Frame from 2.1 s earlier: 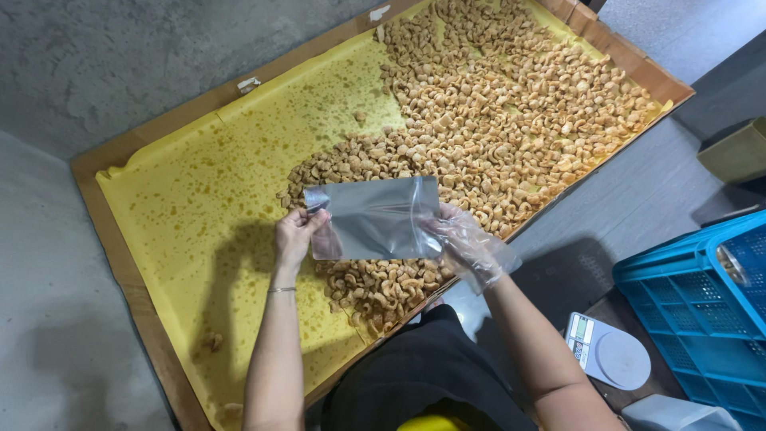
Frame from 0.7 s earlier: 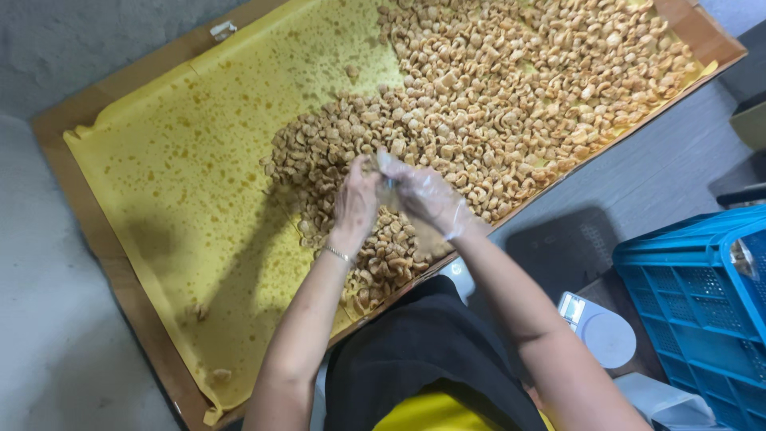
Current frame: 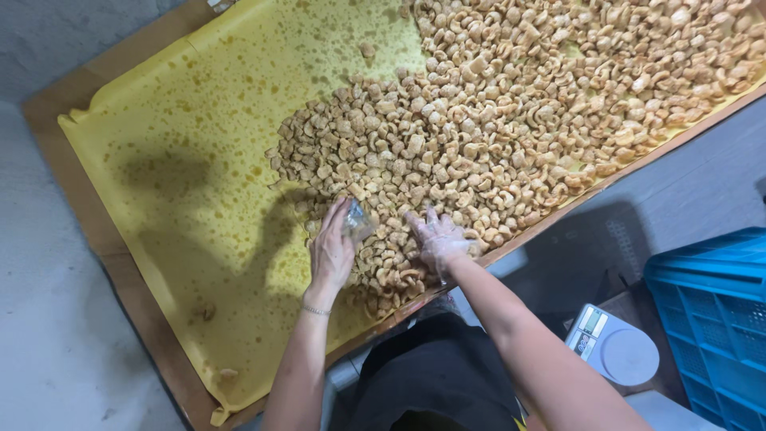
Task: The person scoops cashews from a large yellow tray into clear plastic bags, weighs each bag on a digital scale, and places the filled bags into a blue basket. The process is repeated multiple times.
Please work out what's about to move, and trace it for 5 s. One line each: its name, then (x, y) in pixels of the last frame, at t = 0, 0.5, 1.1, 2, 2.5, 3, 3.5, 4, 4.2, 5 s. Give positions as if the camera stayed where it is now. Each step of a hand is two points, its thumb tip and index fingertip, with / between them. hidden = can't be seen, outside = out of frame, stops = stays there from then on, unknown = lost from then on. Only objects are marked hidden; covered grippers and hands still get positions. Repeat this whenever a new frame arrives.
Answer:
clear plastic zip pouch: (358, 220) (357, 228) (402, 204) (411, 192) (343, 207) (345, 207) (354, 207) (431, 201) (434, 197) (371, 211)
handful of golden snack pieces: hidden hidden hidden hidden hidden hidden (404, 223) (448, 194) (448, 198) hidden
left hand: (340, 238)/(347, 203) (337, 245)/(350, 206) (393, 220)/(390, 193) (403, 208)/(401, 173) (338, 216)/(329, 182) (342, 222)/(330, 189) (351, 222)/(341, 184) (431, 214)/(410, 172) (437, 211)/(414, 170) (359, 216)/(363, 185)
right hand: (421, 254)/(406, 212) (427, 247)/(409, 221) (442, 189)/(453, 160) (477, 147)/(463, 149) (378, 323)/(343, 297) (405, 268)/(392, 256) (397, 227)/(391, 206) (473, 173)/(460, 160) (459, 183)/(452, 172) (413, 197)/(412, 189)

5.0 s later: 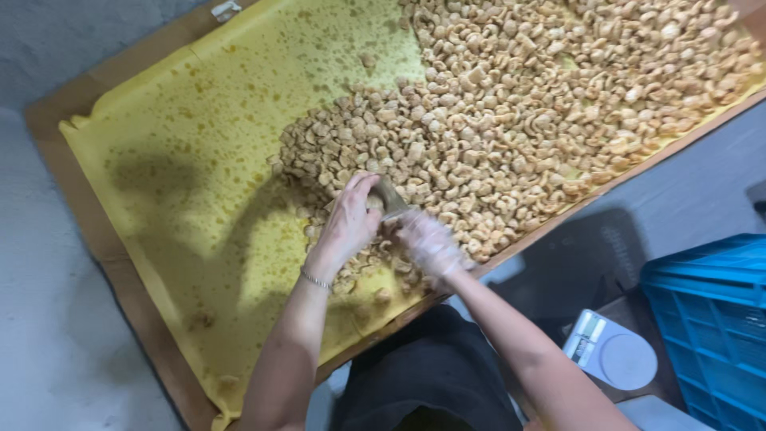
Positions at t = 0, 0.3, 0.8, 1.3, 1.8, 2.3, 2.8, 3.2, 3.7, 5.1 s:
clear plastic zip pouch: (385, 201) (365, 191) (350, 208) (379, 207) (447, 199) (471, 182) (442, 177) (420, 176) (423, 174) (452, 189)
handful of golden snack pieces: hidden hidden hidden (405, 238) (470, 177) (487, 180) hidden hidden hidden hidden
left hand: (373, 205)/(378, 174) (348, 213)/(353, 178) (339, 224)/(342, 183) (369, 227)/(374, 178) (443, 212)/(425, 165) (475, 184)/(464, 146) (423, 190)/(431, 155) (411, 189)/(417, 151) (412, 183)/(419, 148) (434, 200)/(451, 165)
right hand: (424, 190)/(423, 182) (352, 258)/(341, 248) (402, 248)/(391, 232) (407, 231)/(402, 220) (510, 157)/(510, 135) (528, 144)/(542, 131) (536, 137)/(545, 129) (476, 188)/(478, 186) (442, 222)/(435, 196) (476, 162)/(466, 149)

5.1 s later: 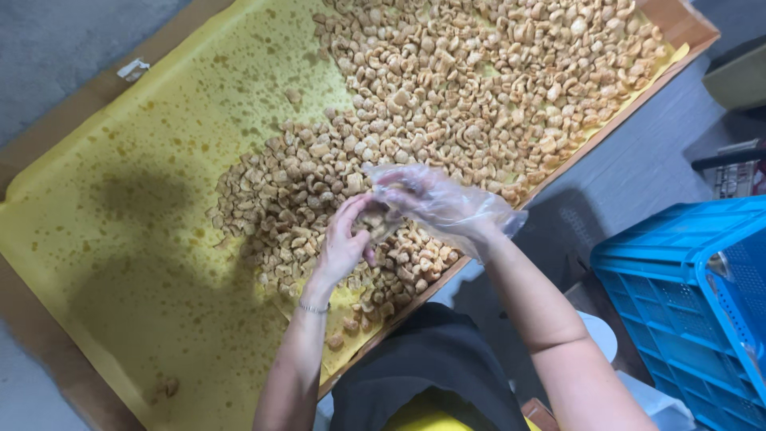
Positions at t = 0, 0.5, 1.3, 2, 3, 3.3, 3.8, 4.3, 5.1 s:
clear plastic zip pouch: (378, 221) (367, 222) (377, 216) (391, 221) (651, 350) (658, 348) (656, 369) (648, 356) outside
left hand: (362, 237)/(371, 199) (345, 237)/(359, 201) (360, 235)/(373, 199) (372, 229)/(393, 198) (655, 340)/(681, 344) (654, 339)/(681, 347) (662, 356)/(706, 364) (647, 360)/(656, 364) outside
right hand: (385, 198)/(375, 186) (428, 183)/(427, 183) (424, 216)/(424, 206) (470, 218)/(452, 204) (653, 380)/(658, 373) (642, 391)/(646, 386) (646, 401)/(656, 400) (630, 408)/(638, 409) (713, 362)/(707, 335)

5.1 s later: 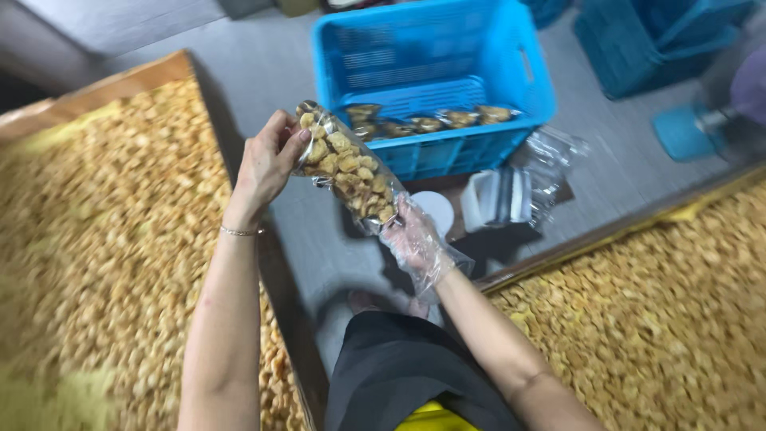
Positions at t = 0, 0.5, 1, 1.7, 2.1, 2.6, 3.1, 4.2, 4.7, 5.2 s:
clear plastic zip pouch: (347, 170) (80, 323) outside outside outside outside outside outside outside outside
left hand: (308, 127)/(299, 130) (156, 348)/(39, 341) outside outside outside outside outside outside outside outside
right hand: (405, 195)/(388, 188) (200, 293)/(173, 292) (106, 402)/(70, 424) outside outside outside outside (110, 428)/outside outside outside

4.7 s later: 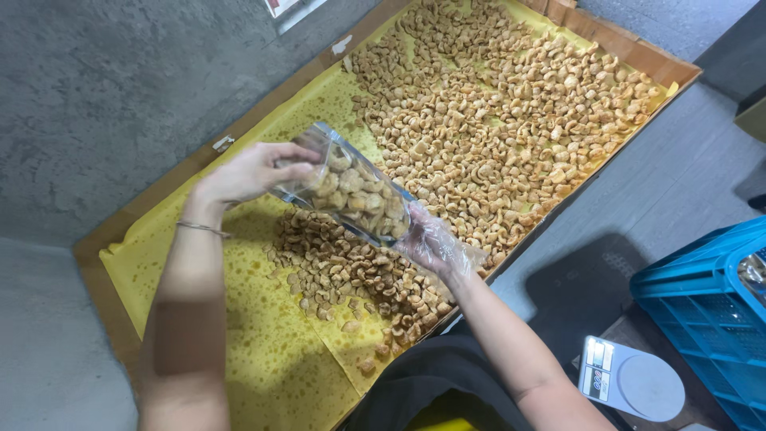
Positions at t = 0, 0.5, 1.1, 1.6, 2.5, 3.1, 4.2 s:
clear plastic zip pouch: (348, 189) (340, 135) (349, 140) (361, 156) (381, 232) (375, 248) (368, 234)
left hand: (311, 167)/(317, 154) (398, 178)/(315, 156) (346, 184)/(329, 145) (385, 191)/(334, 146) (354, 244)/(366, 221) (323, 244)/(353, 251) (330, 228)/(332, 224)
right hand: (412, 203)/(394, 192) (400, 188)/(389, 166) (409, 184)/(391, 168) (417, 199)/(398, 184) (431, 240)/(410, 232) (430, 243)/(409, 237) (425, 243)/(403, 234)

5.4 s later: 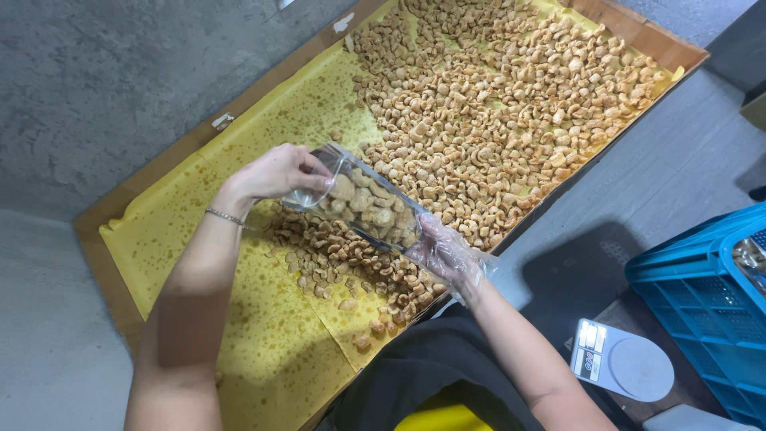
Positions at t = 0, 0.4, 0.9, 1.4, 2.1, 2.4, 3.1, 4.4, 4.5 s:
clear plastic zip pouch: (363, 201) (372, 196) (373, 209) (372, 208) (455, 196) (458, 194) (428, 202) (400, 226) (408, 259)
left hand: (330, 188)/(330, 187) (358, 162)/(357, 158) (368, 200)/(361, 186) (354, 189)/(359, 181) (360, 226)/(357, 240) (378, 277)/(383, 269) (371, 174)/(368, 168) (387, 187)/(375, 189) (395, 217)/(383, 217)
right hand: (423, 218)/(407, 210) (424, 216)/(403, 207) (415, 226)/(395, 219) (416, 228)/(397, 218) (482, 220)/(464, 213) (489, 223)/(472, 215) (471, 217)/(451, 210) (439, 244)/(425, 242) (448, 223)/(429, 211)

